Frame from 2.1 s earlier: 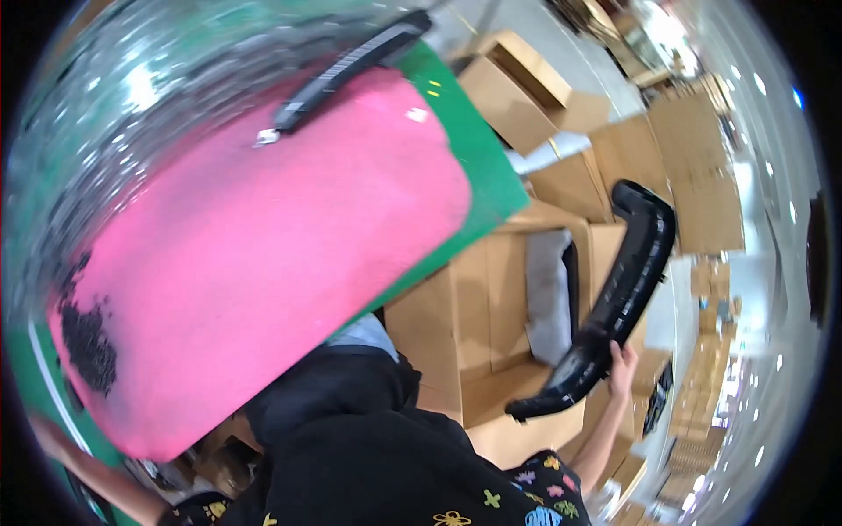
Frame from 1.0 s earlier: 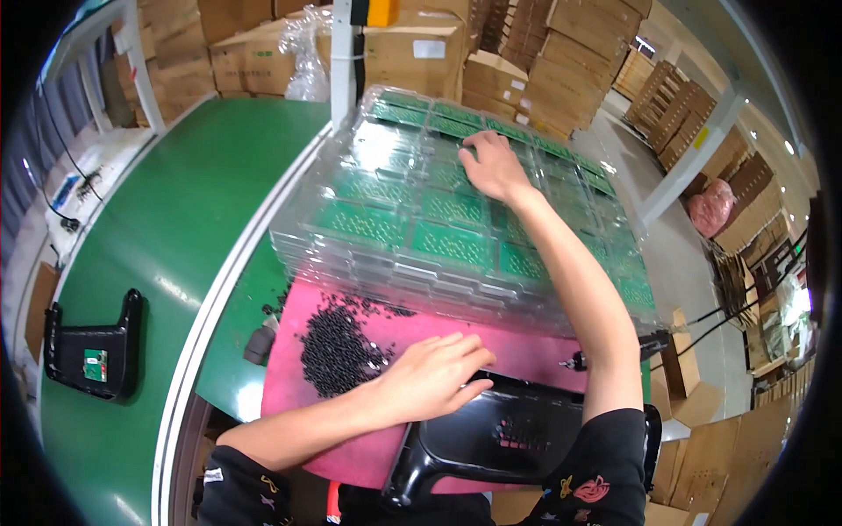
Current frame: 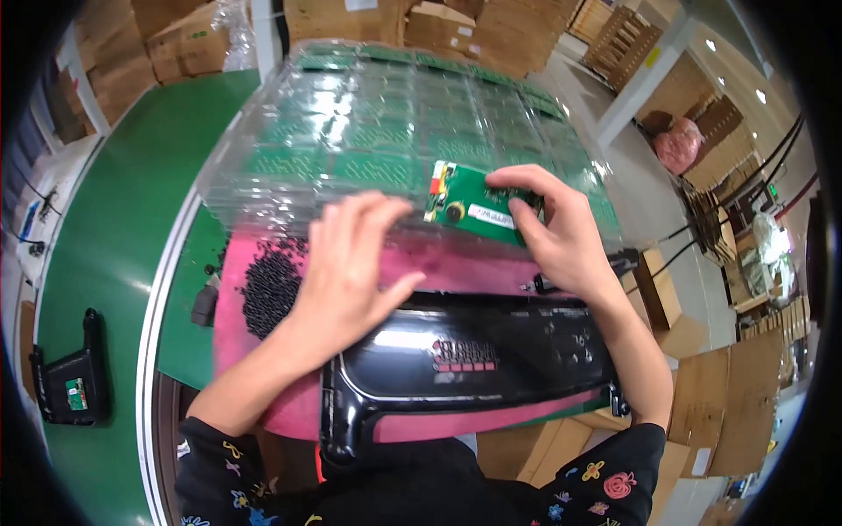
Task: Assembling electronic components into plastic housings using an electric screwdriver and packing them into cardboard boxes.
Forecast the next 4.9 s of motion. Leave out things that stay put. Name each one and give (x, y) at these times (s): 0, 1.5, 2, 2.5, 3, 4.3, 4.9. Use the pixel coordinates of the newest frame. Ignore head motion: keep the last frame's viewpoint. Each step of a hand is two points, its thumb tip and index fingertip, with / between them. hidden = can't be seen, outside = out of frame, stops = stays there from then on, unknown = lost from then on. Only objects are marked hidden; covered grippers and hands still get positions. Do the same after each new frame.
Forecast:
green circuit board: (482, 204) (469, 373) (464, 344) stops
black electric screwdriver: (599, 270) (599, 270) (599, 270) (599, 270) (599, 270) (598, 248) (551, 308)
left hand: (405, 275)/(403, 208) (424, 387)/(436, 336) (415, 368)/(425, 319) (416, 368)/(424, 321) (420, 370)/(424, 321) (326, 277)/(334, 266) (425, 319)/(431, 304)
right hand: (518, 201)/(499, 179) (509, 412)/(514, 351) (502, 370)/(506, 322) (503, 371)/(504, 325) (506, 368)/(505, 323) (621, 251)/(644, 238) (609, 295)/(606, 256)

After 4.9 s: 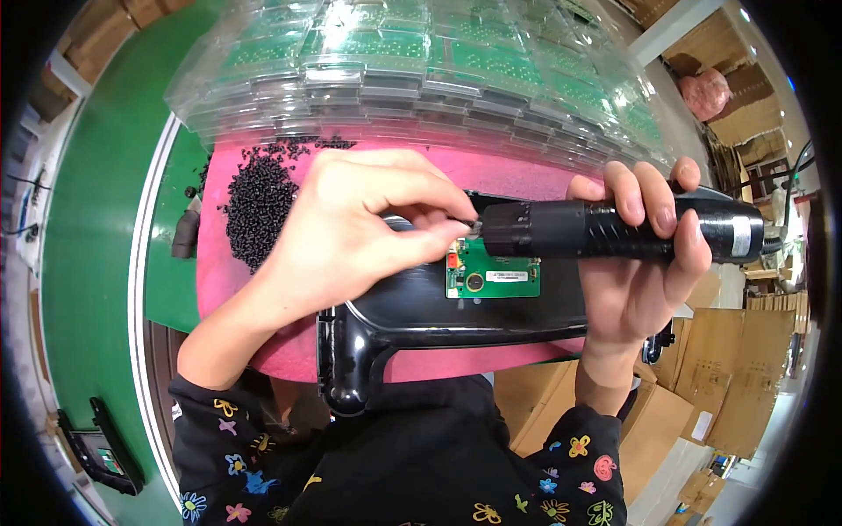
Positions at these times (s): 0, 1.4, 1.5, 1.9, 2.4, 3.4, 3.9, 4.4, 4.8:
black electric screwdriver: (618, 229) (658, 298) (667, 283) (661, 251) (639, 225) (621, 282) (609, 283) (598, 241) (582, 226)
left hand: (453, 231)/(462, 211) (463, 249)/(464, 237) (454, 250)/(462, 241) (438, 268)/(463, 260) (425, 274)/(465, 260) (480, 274)/(487, 247) (473, 274)/(481, 250) (436, 244)/(445, 227) (427, 240)/(437, 225)
right hand: (698, 223)/(691, 172) (719, 363)/(744, 295) (734, 314)/(729, 252) (678, 241)/(670, 208) (651, 222)/(639, 186) (725, 360)/(734, 279) (706, 368)/(715, 281) (623, 245)/(613, 189) (560, 222)/(562, 174)

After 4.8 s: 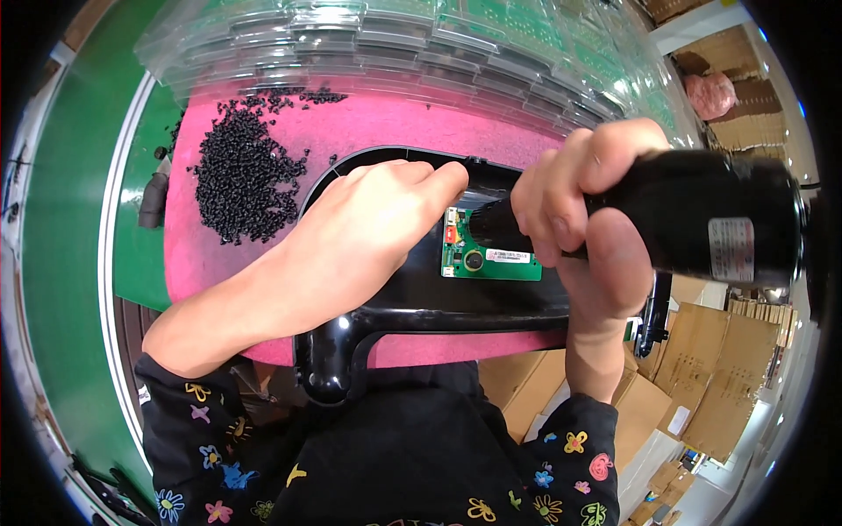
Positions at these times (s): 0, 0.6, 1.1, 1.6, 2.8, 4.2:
black electric screwdriver: (631, 221) (634, 226) (658, 286) (635, 284) (622, 316) (670, 292)
left hand: (424, 210)/(436, 194) (445, 224)/(454, 200) (470, 241)/(484, 212) (462, 225)/(482, 195) (456, 258)/(522, 208) (438, 230)/(480, 206)
right hand: (610, 213)/(603, 153) (652, 220)/(636, 157) (750, 368)/(759, 285) (671, 321)/(664, 240) (598, 393)/(626, 294) (698, 307)/(693, 255)

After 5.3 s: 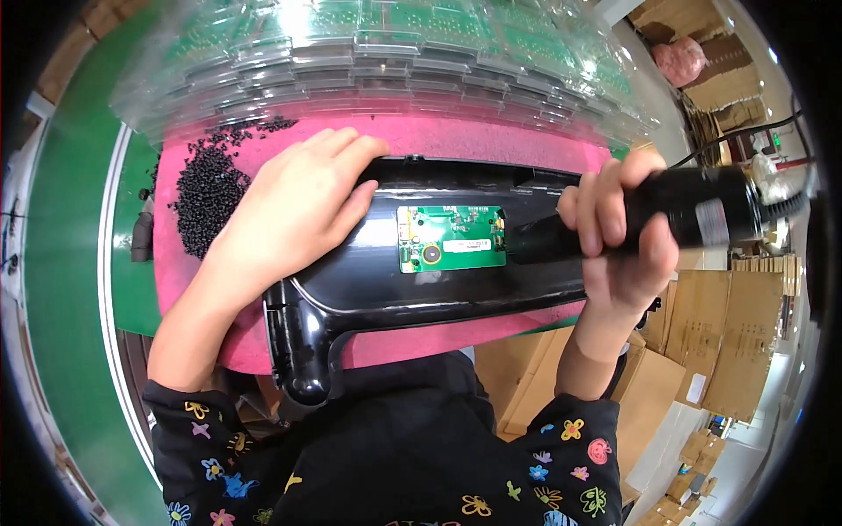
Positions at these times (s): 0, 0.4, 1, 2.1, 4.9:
black plastic housing: (445, 274) (445, 278) (495, 275) hidden hidden
green circuit board: (451, 238) (451, 270) (442, 301) hidden hidden
black electric screwdriver: (631, 221) (564, 146) stops
left hand: (366, 185)/(374, 149) (374, 218)/(364, 197) (357, 254)/(341, 245) (39, 340)/(31, 314) (90, 191)/(94, 165)
right hand: (670, 234)/(623, 172) (698, 216)/(706, 161) unknown

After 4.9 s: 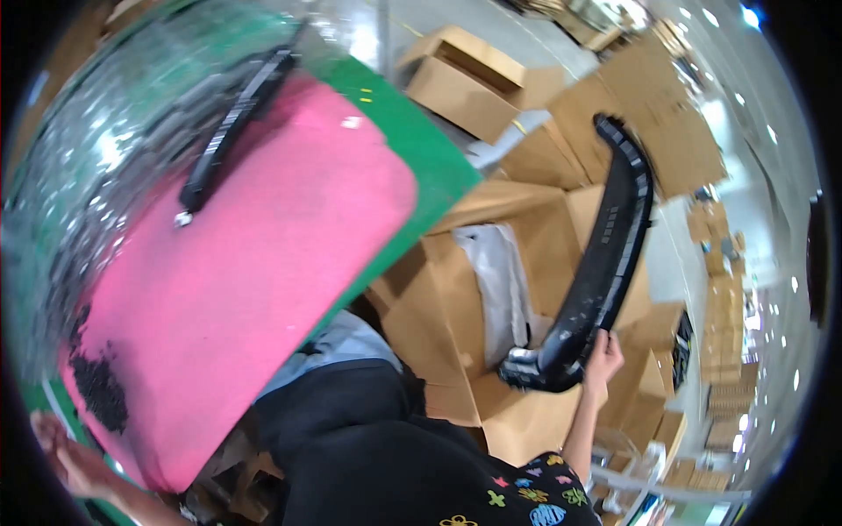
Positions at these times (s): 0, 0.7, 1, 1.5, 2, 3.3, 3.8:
black plastic housing: (599, 263) (237, 306) (223, 293) (225, 301) (242, 328) stops
green circuit board: hidden (147, 19) (147, 19) (187, 13) (76, 182) (172, 313) (177, 303)
right hand: (605, 330)/(596, 334) (282, 95)/(262, 83) (188, 15)/(174, 6) (220, 8)/outside (105, 124)/(78, 137) (247, 303)/(195, 250) (248, 295)/(203, 245)

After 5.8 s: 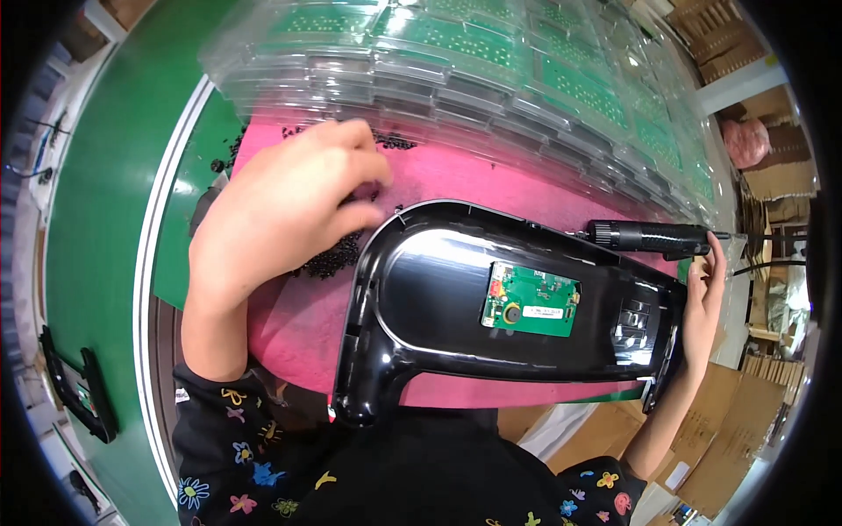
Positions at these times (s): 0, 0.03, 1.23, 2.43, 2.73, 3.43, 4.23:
black electric screwdriver: (647, 238) (647, 238) (657, 325) (614, 386) (642, 410) (632, 409) (627, 425)
left hand: (365, 195)/(386, 166) (357, 205)/(377, 175) (499, 288)/(517, 275) (491, 299)/(496, 298) (488, 328)/(510, 328) (486, 328)/(519, 288) (480, 352)/(496, 338)
right hand: (697, 263)/(709, 236) (699, 258)/(707, 231) (747, 377)/(754, 299) (612, 449)/(652, 388) (692, 486)/(726, 437) (644, 493)/(693, 448) (647, 501)/(690, 466)

